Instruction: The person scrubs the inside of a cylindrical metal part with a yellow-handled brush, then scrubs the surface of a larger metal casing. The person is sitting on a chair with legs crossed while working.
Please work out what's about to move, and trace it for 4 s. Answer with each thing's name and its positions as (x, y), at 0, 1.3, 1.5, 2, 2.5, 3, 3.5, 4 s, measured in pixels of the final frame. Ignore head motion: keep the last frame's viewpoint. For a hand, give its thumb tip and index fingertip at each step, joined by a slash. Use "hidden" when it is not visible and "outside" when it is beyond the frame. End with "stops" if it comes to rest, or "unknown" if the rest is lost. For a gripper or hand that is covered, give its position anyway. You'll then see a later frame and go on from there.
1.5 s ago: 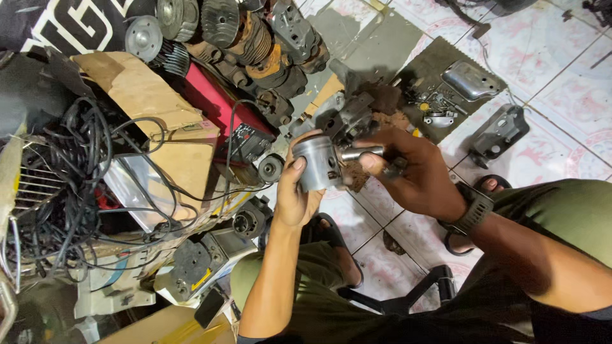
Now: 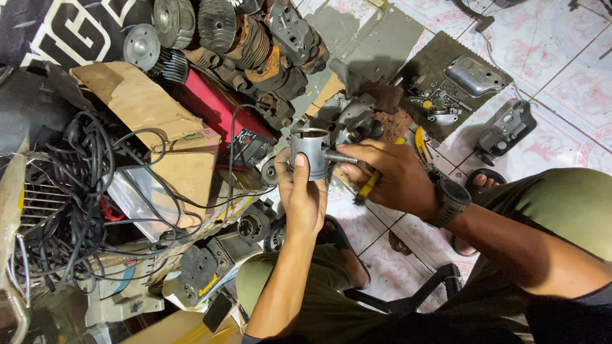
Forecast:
silver metal piston: (310, 153) (315, 169) (315, 175) (316, 177) (315, 166) (307, 155) (311, 160) (320, 172)
steel piston pin: (341, 157) (345, 170) (343, 170) (338, 174) (340, 174) (330, 154) (334, 158) (334, 169)
yellow-handled wire brush: (377, 174) (382, 180) (383, 180) (385, 179) (392, 167) (375, 147) (364, 140) (365, 161)
left hand: (301, 159)/(294, 152) (328, 193)/(299, 145) (330, 195)/(302, 148) (328, 198)/(304, 151) (318, 187)/(301, 140) (306, 171)/(291, 136) (319, 180)/(290, 139) (339, 194)/(307, 149)
right hand: (343, 164)/(336, 147) (346, 178)/(338, 151) (355, 174)/(348, 159) (348, 180)/(342, 163) (352, 183)/(346, 167) (361, 147)/(355, 146) (357, 156)/(347, 150) (349, 173)/(358, 168)

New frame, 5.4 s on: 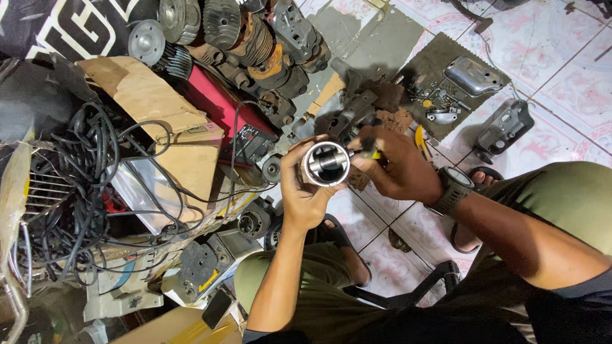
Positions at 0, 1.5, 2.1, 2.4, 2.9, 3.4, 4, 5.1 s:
left hand: (346, 184)/(313, 147) (353, 184)/(318, 145) (328, 178)/(310, 138) (333, 180)/(307, 139) (350, 184)/(314, 144) stops
right hand: (355, 155)/(349, 140) (363, 153)/(354, 145) (373, 161)/(353, 147) (367, 157)/(352, 143) (363, 155)/(357, 145) (363, 152)/(353, 151) (361, 157)/(353, 146) (355, 157)/(354, 150)

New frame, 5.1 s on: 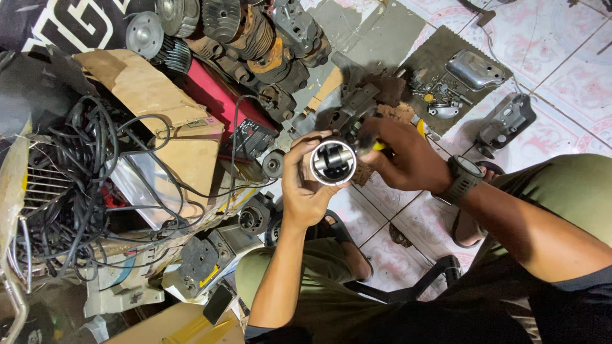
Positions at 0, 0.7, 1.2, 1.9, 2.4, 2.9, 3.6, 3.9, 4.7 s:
left hand: (353, 179)/(320, 142) (352, 178)/(318, 142) (343, 177)/(308, 137) (348, 179)/(314, 139) (344, 181)/(311, 140) (350, 177)/(316, 142) (351, 180)/(316, 143) (352, 178)/(323, 146) (351, 181)/(317, 143)
right hand: (359, 151)/(357, 144) (361, 151)/(358, 134) (369, 151)/(353, 136) (361, 156)/(351, 139) (372, 156)/(368, 133) (364, 147)/(356, 141) (366, 150)/(358, 143) (363, 145)/(373, 157) (361, 151)/(356, 140)

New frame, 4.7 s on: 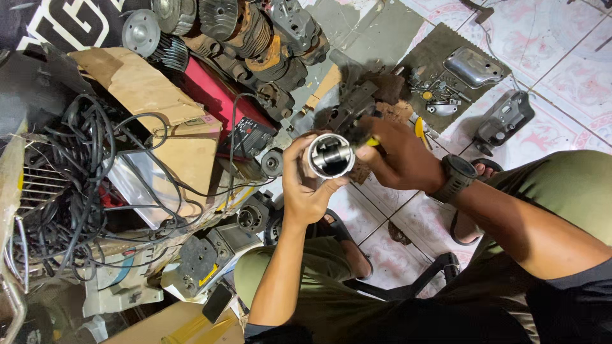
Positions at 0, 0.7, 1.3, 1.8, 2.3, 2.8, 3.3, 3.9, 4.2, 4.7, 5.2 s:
left hand: (349, 178)/(315, 140) (342, 178)/(308, 139) (337, 177)/(303, 137) (346, 179)/(312, 140) (349, 179)/(315, 142) (352, 175)/(319, 140) (351, 181)/(314, 140) (338, 175)/(312, 136) (347, 178)/(308, 140) (335, 176)/(311, 136) (354, 179)/(316, 141)
right hand: (358, 147)/(354, 137) (357, 148)/(350, 126) (361, 153)/(352, 131) (357, 151)/(353, 138) (362, 146)/(365, 150) (361, 141)/(370, 149) (363, 141)/(367, 153) (364, 149)/(355, 132) (366, 145)/(359, 129) (372, 153)/(356, 136) (365, 145)/(363, 145)

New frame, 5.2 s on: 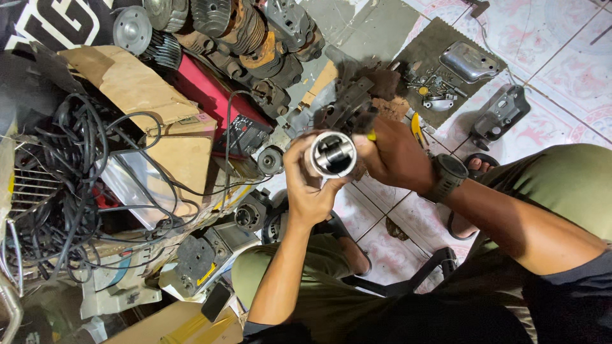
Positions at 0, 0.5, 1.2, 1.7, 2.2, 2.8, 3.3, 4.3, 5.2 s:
silver metal piston: (332, 155) (331, 150) (335, 156) (329, 154) (320, 152) (320, 157) (310, 154) stops
left hand: (350, 177)/(311, 138) (333, 172)/(308, 131) (351, 176)/(317, 140) (345, 173)/(311, 137) (330, 175)/(298, 131) (336, 174)/(310, 126) (335, 161)/(293, 125) (336, 158)/(293, 138) (336, 158)/(294, 140)
right hand: (361, 141)/(359, 141) (363, 145)/(353, 136) (359, 133)/(358, 143) (357, 137)/(367, 139) (352, 141)/(365, 138) (346, 146)/(366, 148) (341, 152)/(346, 139) (342, 147)/(355, 147) (340, 150)/(352, 141)

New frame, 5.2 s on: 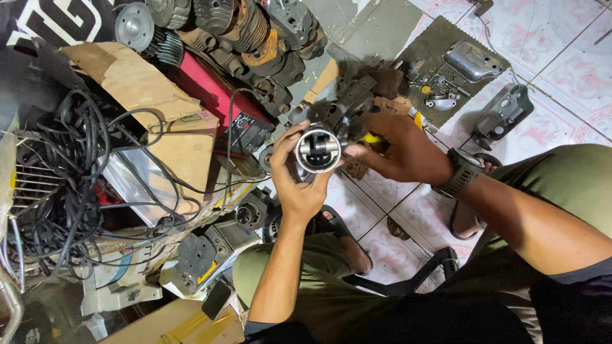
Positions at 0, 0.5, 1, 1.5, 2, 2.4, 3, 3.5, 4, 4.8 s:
silver metal piston: (318, 152) (319, 151) (317, 153) (315, 151) (324, 154) (318, 152) (322, 154) (323, 227) (333, 317) (346, 316)
steel piston pin: (332, 147) (333, 146) (332, 148) (330, 146) (333, 150) (330, 147) (329, 150) (325, 226) (333, 315) (352, 310)
yellow-handled wire brush: (369, 139) (368, 139) (368, 140) (369, 140) (367, 141) (369, 139) (365, 143) (346, 208) (354, 275) (355, 281)
left hand: (340, 156)/(297, 137) (343, 157)/(300, 135) (344, 158)/(300, 137) (339, 156)/(296, 135) (350, 162)/(306, 138) (344, 160)/(298, 136) (347, 164)/(301, 139) (348, 239)/(295, 219) (355, 343)/(305, 317) (261, 316)/(240, 306)
right hand: (343, 147)/(356, 138) (346, 147)/(352, 133) (347, 148)/(352, 138) (352, 144)/(349, 130) (351, 149)/(364, 148) (350, 147)/(349, 131) (349, 150)/(350, 136) (351, 221)/(345, 217) (363, 306)/(359, 293) (355, 323)/(355, 292)

